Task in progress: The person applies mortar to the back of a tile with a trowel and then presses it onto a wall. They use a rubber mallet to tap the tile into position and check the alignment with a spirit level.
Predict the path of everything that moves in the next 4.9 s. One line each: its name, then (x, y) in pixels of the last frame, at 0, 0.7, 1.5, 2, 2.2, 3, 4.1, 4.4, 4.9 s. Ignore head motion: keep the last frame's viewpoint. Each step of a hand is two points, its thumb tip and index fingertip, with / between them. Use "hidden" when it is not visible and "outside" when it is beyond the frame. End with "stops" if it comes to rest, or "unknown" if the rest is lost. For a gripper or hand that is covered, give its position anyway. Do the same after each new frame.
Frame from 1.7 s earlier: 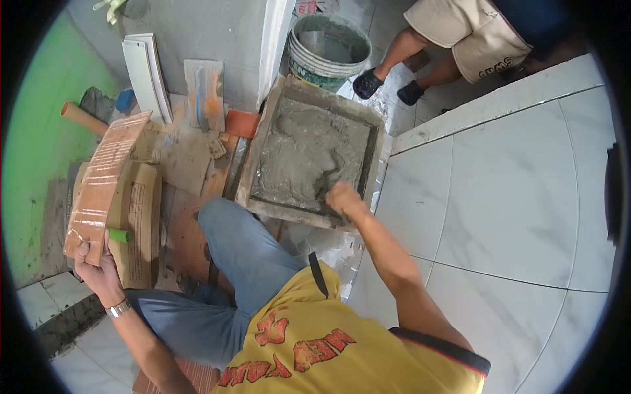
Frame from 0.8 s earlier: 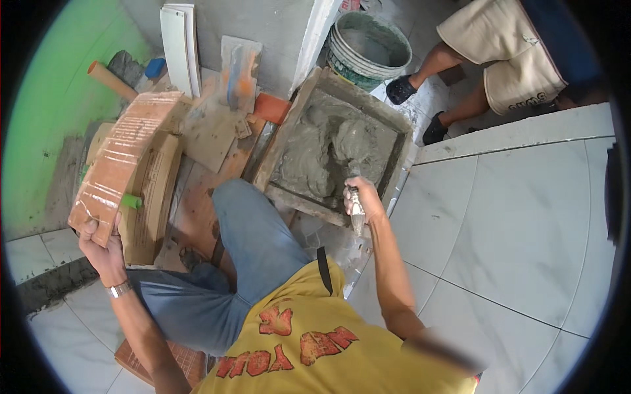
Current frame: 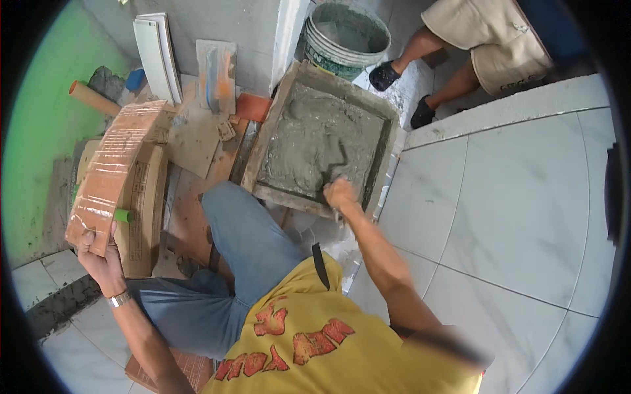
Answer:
rectangular terracotta-backed tile: (111, 169) (117, 168) (252, 199) (257, 187) (225, 165) (210, 158) (275, 151) hidden hidden
pointed metal trowel: (330, 175) (339, 174) (328, 172) (346, 150) (362, 180) (333, 170) (354, 194) (325, 189) (344, 174)
left hand: (90, 234)/(84, 216) (93, 234)/(86, 211) (162, 255)/(198, 225) (212, 179)/(281, 180) (168, 176)/(233, 148) (160, 164)/(218, 125) (233, 147)/(267, 122) unknown
right hand: (330, 187)/(339, 189) (332, 183)/(338, 189) (308, 171)/(306, 163) (327, 167)/(333, 165) (353, 190)/(363, 192) (328, 183)/(335, 188) (347, 224)/(344, 218) (323, 203)/(332, 214) (340, 179)/(347, 188)

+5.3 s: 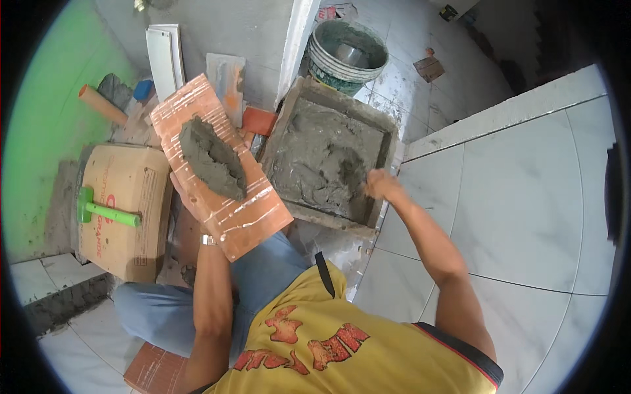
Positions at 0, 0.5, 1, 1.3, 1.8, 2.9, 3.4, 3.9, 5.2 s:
rectangular terracotta-backed tile: hidden hidden hidden (227, 161) (264, 157) (224, 94) (212, 99) (162, 79) (212, 96)
pointed metal trowel: (359, 179) (350, 182) (343, 185) (343, 193) (295, 145) (314, 178) (294, 115) (341, 185) (264, 46)
right hand: (366, 190)/(370, 185) (346, 188)/(353, 202) (340, 187)/(347, 198) (344, 185)/(345, 199) (302, 188)/(319, 184) (318, 219)/(332, 203) (328, 198)/(343, 164) (339, 224)/(355, 203) (343, 46)/(313, 6)

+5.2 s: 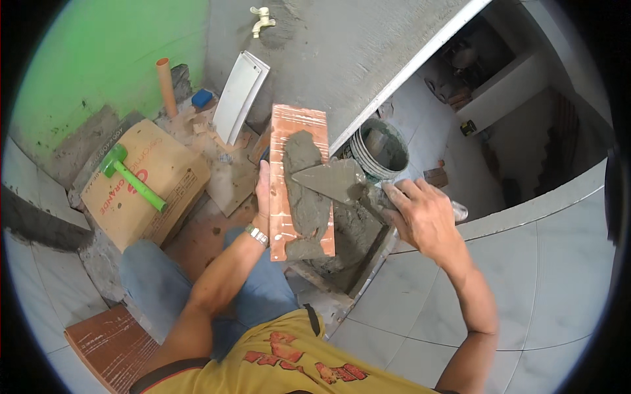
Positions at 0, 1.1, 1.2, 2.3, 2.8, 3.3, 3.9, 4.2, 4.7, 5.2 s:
rectangular terracotta-backed tile: (301, 182) (297, 167) (293, 169) (316, 179) (324, 177) (322, 178) (305, 169) (313, 176) stops
pointed metal trowel: (357, 190) (354, 212) (353, 215) (379, 174) (412, 145) (416, 154) (367, 218) (382, 166) (382, 144) (353, 243)
left hand: (261, 157)/(305, 151) (263, 142)/(305, 133) (261, 143)/(303, 133) (281, 145)/(323, 147) (294, 145)/(334, 152) (293, 147)/(330, 152) (276, 140)/(314, 137) (279, 143)/(316, 143) (291, 146)/(325, 148) (285, 148)/(308, 147)
right hand: (392, 212)/(392, 186) (385, 213)/(395, 206) (384, 218)/(395, 210) (408, 194)/(409, 174) (430, 165)/(433, 149) (431, 176)/(437, 162) (399, 237)/(396, 216) (408, 185)/(409, 164) (407, 162)/(410, 148) (353, 243)/(364, 232)

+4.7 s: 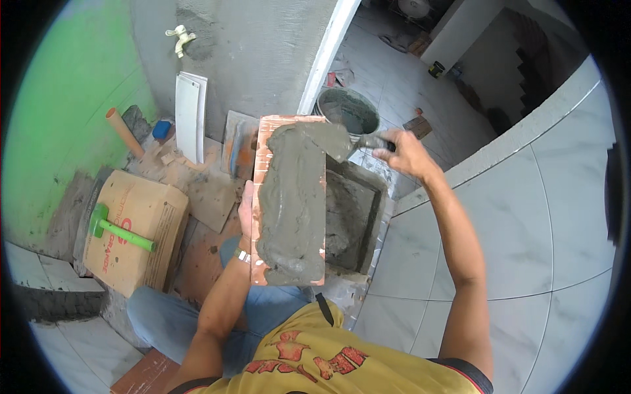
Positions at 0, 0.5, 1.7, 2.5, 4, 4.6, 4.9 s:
pointed metal trowel: (347, 143) (349, 249) (392, 195) (328, 184) (340, 188) (345, 230) (333, 175)
left hand: (252, 180)/(287, 169) (249, 182)/(272, 171) unknown
right hand: (378, 154)/(377, 137) (349, 250)/(357, 235) (397, 222)/(401, 214) (360, 211)/(360, 186) (363, 188)/(381, 199) (371, 239)/(374, 219) (363, 176)/(367, 177)

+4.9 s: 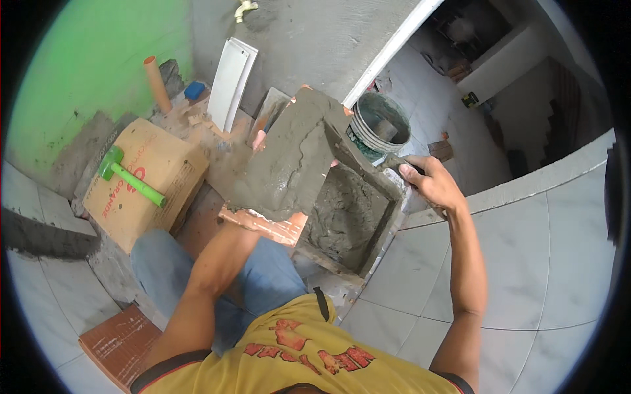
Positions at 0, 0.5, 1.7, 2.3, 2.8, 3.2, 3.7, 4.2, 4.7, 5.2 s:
pointed metal trowel: (373, 165) (335, 221) (340, 92) (332, 203) (314, 227) (319, 231) (329, 225) (359, 197) (391, 156) (372, 155)
right hand: (402, 171)/(402, 175) (367, 224)/(368, 209) (368, 83)/(378, 92) (356, 220)/(364, 204) (341, 253)/(351, 235) (341, 265)/(353, 242) (348, 256)/(362, 239) (387, 229)/(391, 206) (413, 175)/(414, 150) (398, 162)/(406, 151)

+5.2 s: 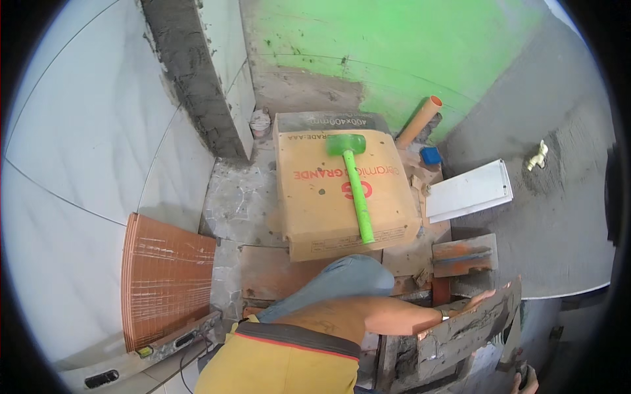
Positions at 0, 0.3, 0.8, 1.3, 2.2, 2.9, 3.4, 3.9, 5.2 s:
pointed metal trowel: (513, 355) (528, 344) (495, 360) (467, 371) (515, 352) (544, 324) (526, 349) (516, 355) (540, 359)
right hand: (520, 373)/(526, 367) (526, 372)/(541, 357) (507, 372)/(507, 369) (479, 389)/(483, 386) (511, 382)/(521, 365) (542, 350)/(552, 335) (535, 366)/(539, 366) (525, 369)/(528, 368) (534, 380)/(546, 371)

